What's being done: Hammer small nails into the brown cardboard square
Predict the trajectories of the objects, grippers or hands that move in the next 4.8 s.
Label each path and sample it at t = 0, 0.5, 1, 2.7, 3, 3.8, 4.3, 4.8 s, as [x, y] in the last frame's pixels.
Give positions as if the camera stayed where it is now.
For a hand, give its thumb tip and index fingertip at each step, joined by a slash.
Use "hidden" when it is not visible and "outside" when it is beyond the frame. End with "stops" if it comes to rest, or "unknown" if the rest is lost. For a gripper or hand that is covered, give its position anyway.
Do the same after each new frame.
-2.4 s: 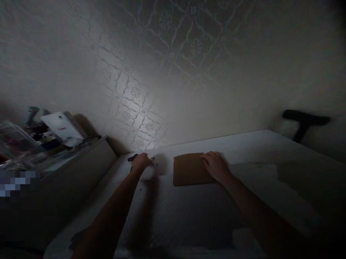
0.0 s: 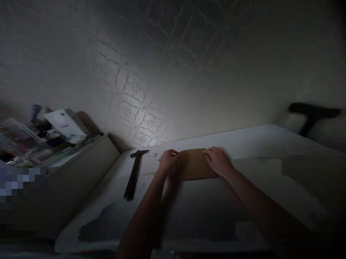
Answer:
dark hammer: [134, 173] [134, 173] [134, 173] [131, 167] [147, 156] [225, 142] [204, 156] [200, 161]
left hand: [179, 157]/[179, 156] [180, 161]/[179, 163] [184, 164]/[180, 169] [134, 169]/[132, 172] [148, 162]/[147, 164] [190, 167]/[181, 157] [189, 175]/[177, 157] [186, 173]/[177, 159]
right hand: [207, 156]/[202, 154] [208, 156]/[203, 154] [208, 156]/[203, 154] [210, 152]/[204, 150] [203, 151]/[197, 150] [219, 138]/[218, 140] [203, 157]/[197, 151] [201, 162]/[194, 158]

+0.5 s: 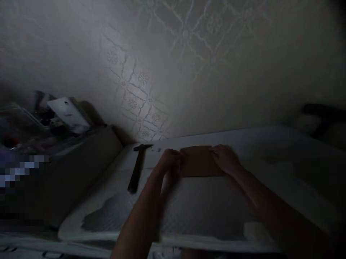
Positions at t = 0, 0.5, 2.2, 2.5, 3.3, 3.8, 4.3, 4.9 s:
dark hammer: [138, 166] [138, 166] [134, 160] [152, 149] [237, 139] [212, 152] [207, 157] [206, 157]
left hand: [184, 157]/[183, 159] [188, 160]/[184, 165] [137, 162]/[135, 165] [153, 155]/[151, 158] [196, 163]/[185, 152] [193, 171]/[181, 153] [191, 169]/[180, 154] unknown
right hand: [213, 153]/[208, 151] [213, 153]/[208, 151] [216, 149]/[210, 147] [209, 148]/[204, 147] [229, 135]/[227, 137] [210, 154]/[203, 148] [207, 159]/[200, 154] [206, 159]/[200, 154]

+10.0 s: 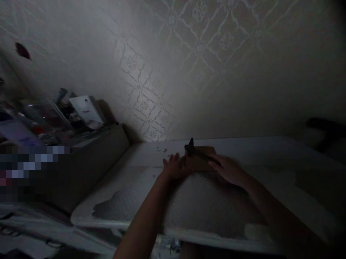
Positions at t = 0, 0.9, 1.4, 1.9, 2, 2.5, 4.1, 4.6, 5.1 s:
dark hammer: [212, 160] [211, 160] [211, 160] [212, 160] [212, 160] [212, 160] [240, 159] [247, 160] [247, 163]
right hand: [209, 162]/[203, 157] [210, 162]/[203, 157] [209, 161]/[203, 157] [210, 162]/[204, 157] [210, 162]/[203, 157] [210, 162]/[204, 157] [231, 159]/[231, 154] [242, 161]/[244, 157] unknown

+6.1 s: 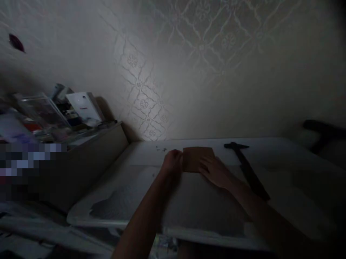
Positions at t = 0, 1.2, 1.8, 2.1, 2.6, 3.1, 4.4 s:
small metal nail: hidden hidden [189, 179] [184, 183] hidden hidden [187, 155]
left hand: [181, 154]/[183, 156] [183, 156]/[186, 154] [190, 160]/[191, 157] [191, 181]/[191, 179] [180, 181]/[180, 180] [184, 173]/[182, 175] [187, 156]/[185, 158]
right hand: [199, 168]/[197, 160] [197, 170]/[194, 163] [197, 167]/[195, 168] [195, 173]/[194, 174] [197, 171]/[196, 174] [198, 170]/[196, 172] [196, 171]/[192, 165]

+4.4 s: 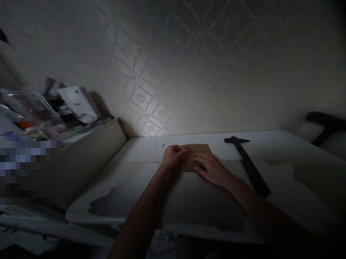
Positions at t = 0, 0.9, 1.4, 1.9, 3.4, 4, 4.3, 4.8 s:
dark hammer: [248, 161] [248, 161] [248, 161] hidden [215, 159] stops
left hand: [186, 151]/[185, 153] [186, 154]/[185, 156] [187, 156]/[186, 157] [185, 158]/[183, 151] [191, 166]/[184, 151] stops
right hand: [196, 166]/[191, 161] [196, 167]/[192, 161] [219, 154]/[218, 148] unknown

